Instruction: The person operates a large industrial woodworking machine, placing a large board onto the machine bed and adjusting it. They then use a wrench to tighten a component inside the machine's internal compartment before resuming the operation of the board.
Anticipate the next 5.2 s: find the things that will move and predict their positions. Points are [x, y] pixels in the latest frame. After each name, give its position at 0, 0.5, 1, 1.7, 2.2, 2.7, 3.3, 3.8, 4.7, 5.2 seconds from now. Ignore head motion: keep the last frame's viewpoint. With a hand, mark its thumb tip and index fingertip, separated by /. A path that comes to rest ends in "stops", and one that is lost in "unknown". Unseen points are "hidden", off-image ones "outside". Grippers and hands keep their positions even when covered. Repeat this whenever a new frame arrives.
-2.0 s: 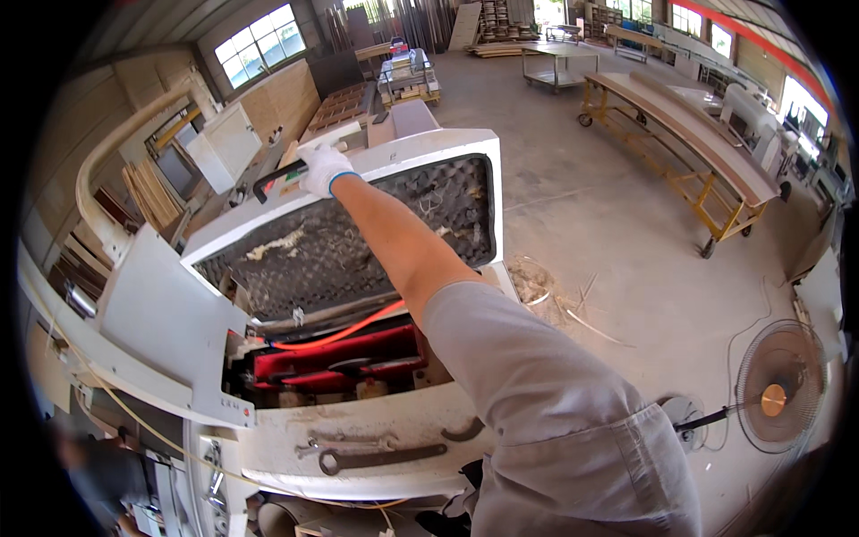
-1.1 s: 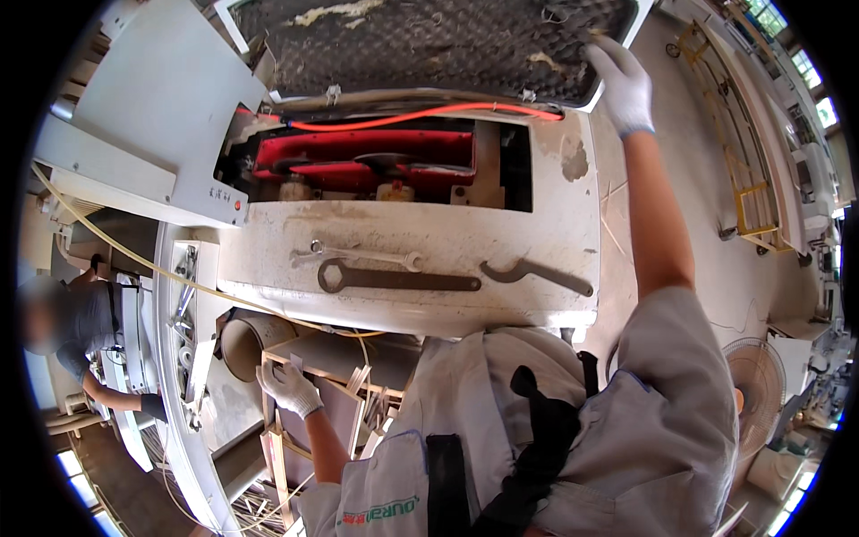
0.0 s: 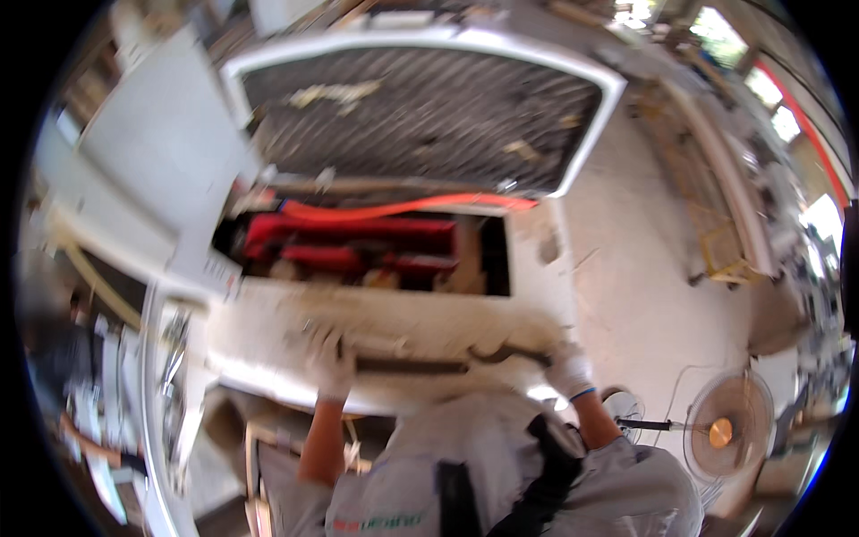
dark hook spanner: [515, 353] [517, 350] [513, 354] [501, 334] [500, 332] [501, 332] [499, 332] [501, 332] [488, 329] [485, 326]
right hand: [549, 365]/[547, 354] [535, 365]/[538, 352] [531, 372]/[531, 361] [504, 356]/[510, 348] [502, 357]/[511, 349] [503, 355]/[510, 347] [501, 356]/[510, 347] [505, 355]/[510, 342] [513, 354]/[527, 354] [512, 350]/[525, 348]

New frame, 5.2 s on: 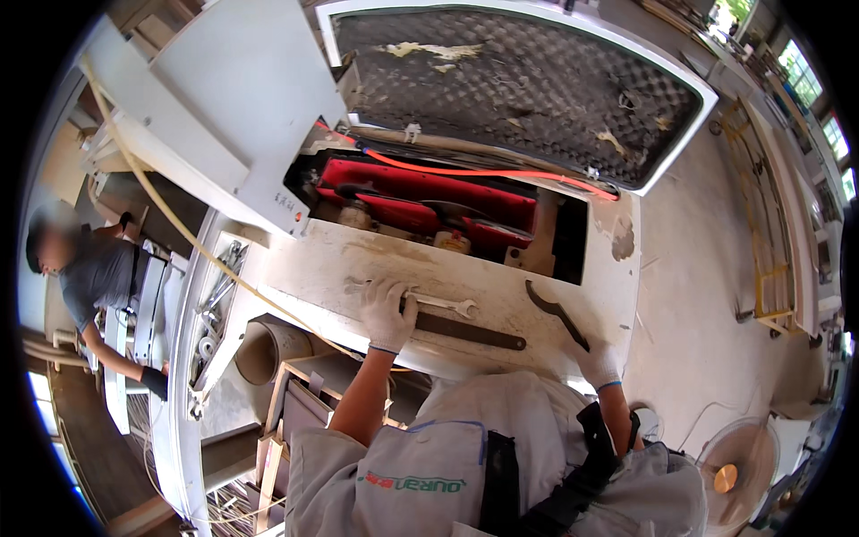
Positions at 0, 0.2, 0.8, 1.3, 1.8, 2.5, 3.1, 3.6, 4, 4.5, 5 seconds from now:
dark hook spanner: [558, 311] [567, 314] [568, 310] [564, 310] [564, 313] [565, 311] [565, 311] [565, 309] [568, 311] [559, 312] [542, 293]
right hand: [571, 343]/[581, 344] [576, 345]/[582, 346] [578, 342]/[587, 345] [576, 345]/[585, 346] [574, 345]/[585, 348] [573, 344]/[585, 348] [574, 344]/[585, 348] [575, 343]/[585, 348] [577, 342]/[587, 345] [568, 345]/[573, 340] [551, 322]/[559, 324]

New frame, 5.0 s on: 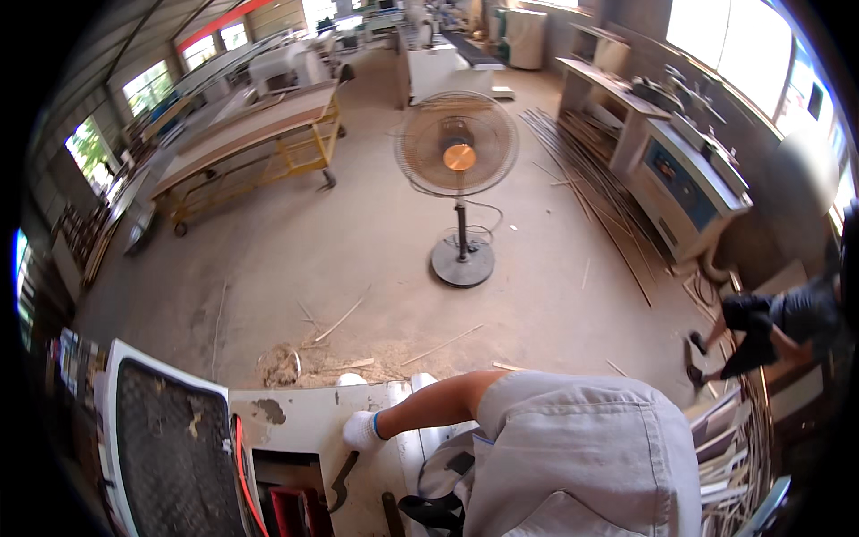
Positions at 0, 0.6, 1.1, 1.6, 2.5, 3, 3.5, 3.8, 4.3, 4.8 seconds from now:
right hand: [363, 459]/[363, 448] [357, 464]/[356, 450] [358, 466]/[359, 450] [356, 467]/[357, 453] [359, 468]/[358, 449] [367, 462]/[365, 446] [366, 460]/[354, 449] [365, 459]/[357, 451] [368, 461]/[365, 451] [382, 453]/[379, 444]

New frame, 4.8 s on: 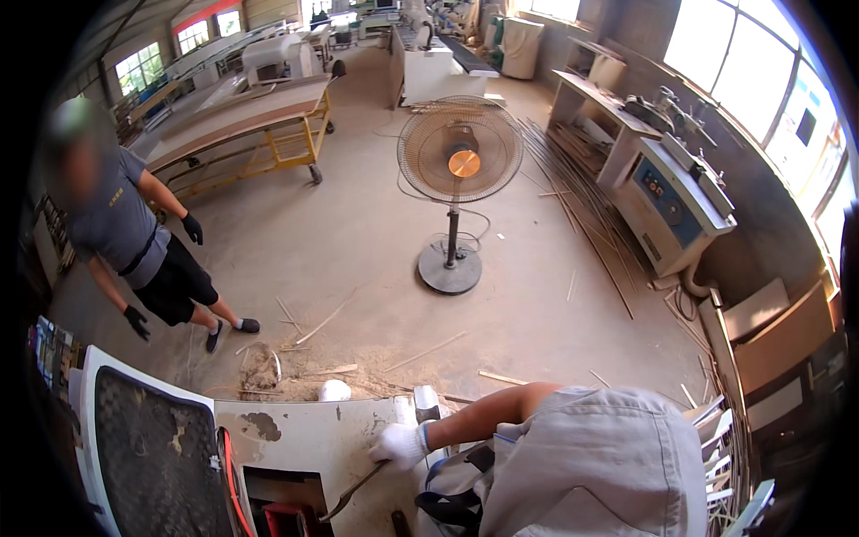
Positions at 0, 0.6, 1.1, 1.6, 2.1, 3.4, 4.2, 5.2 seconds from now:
dark hook spanner: [354, 489] [462, 207] [373, 262] [327, 516] outside outside outside hidden
left hand: [396, 527]/[378, 529] [402, 535]/[378, 532] outside outside outside outside outside outside
right hand: [387, 469]/[383, 460] [460, 233]/[462, 249] [397, 295]/[407, 305] [341, 493]/[338, 484] outside/[331, 536] outside outside outside

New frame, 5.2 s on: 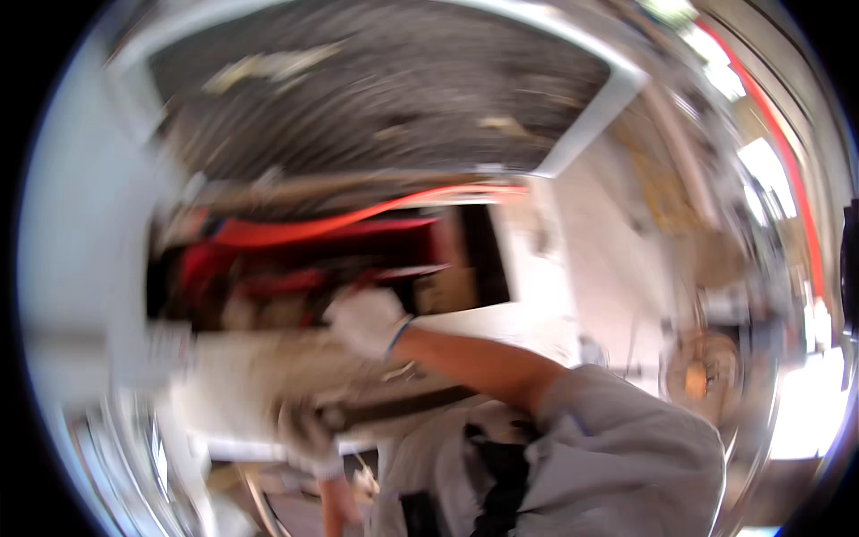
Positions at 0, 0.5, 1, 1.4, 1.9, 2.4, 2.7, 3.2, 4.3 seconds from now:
dark hook spanner: hidden hidden hidden hidden [196, 338] [206, 313] [202, 305] [173, 306] [193, 309]
left hand: [303, 410]/[291, 400] [314, 333]/[302, 322] [301, 324]/[286, 317] [264, 307]/[255, 307] [216, 317]/[217, 323] [225, 298]/[225, 300] [221, 295]/[221, 296] [196, 294]/[197, 295] [215, 295]/[216, 302]
right hand: [336, 322]/[338, 319] [327, 349]/[336, 345] [299, 335]/[300, 332] [371, 349]/[366, 333] [572, 338]/[579, 331] [559, 330]/[571, 325] stops

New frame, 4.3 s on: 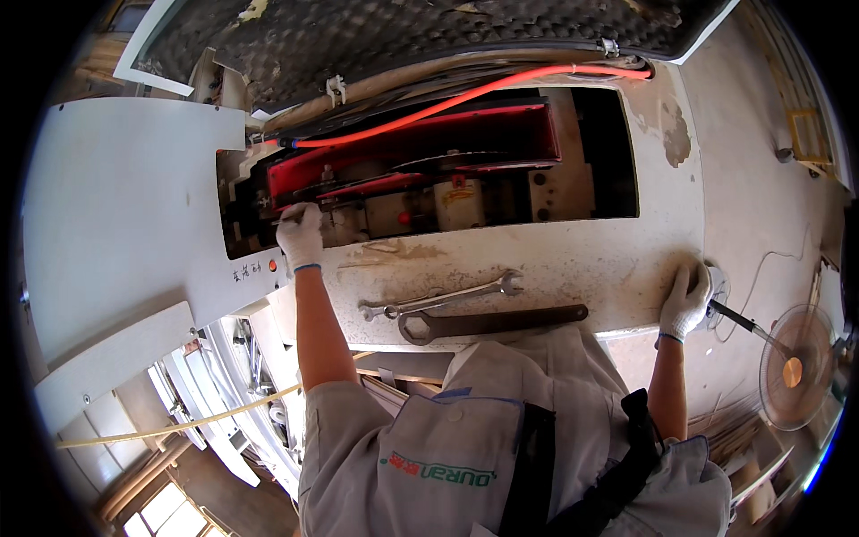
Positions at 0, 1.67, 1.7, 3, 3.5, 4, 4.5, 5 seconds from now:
dark hook spanner: [289, 219] [297, 208] [297, 208] [315, 209] [312, 200] [309, 192] [324, 190] [311, 199]
left hand: [311, 202]/[313, 207] [321, 199]/[315, 205] [321, 199]/[316, 205] [331, 200]/[324, 202] [346, 197]/[338, 197] [341, 191]/[336, 192] [336, 188]/[332, 194] [327, 193]/[326, 195]
right hand: [686, 268]/[701, 266] [686, 265]/[701, 261] [686, 265]/[701, 261] [529, 197]/[525, 176] [283, 200]/[288, 206] [289, 200]/[275, 201] [263, 201]/[255, 190] [251, 219]/[244, 209]

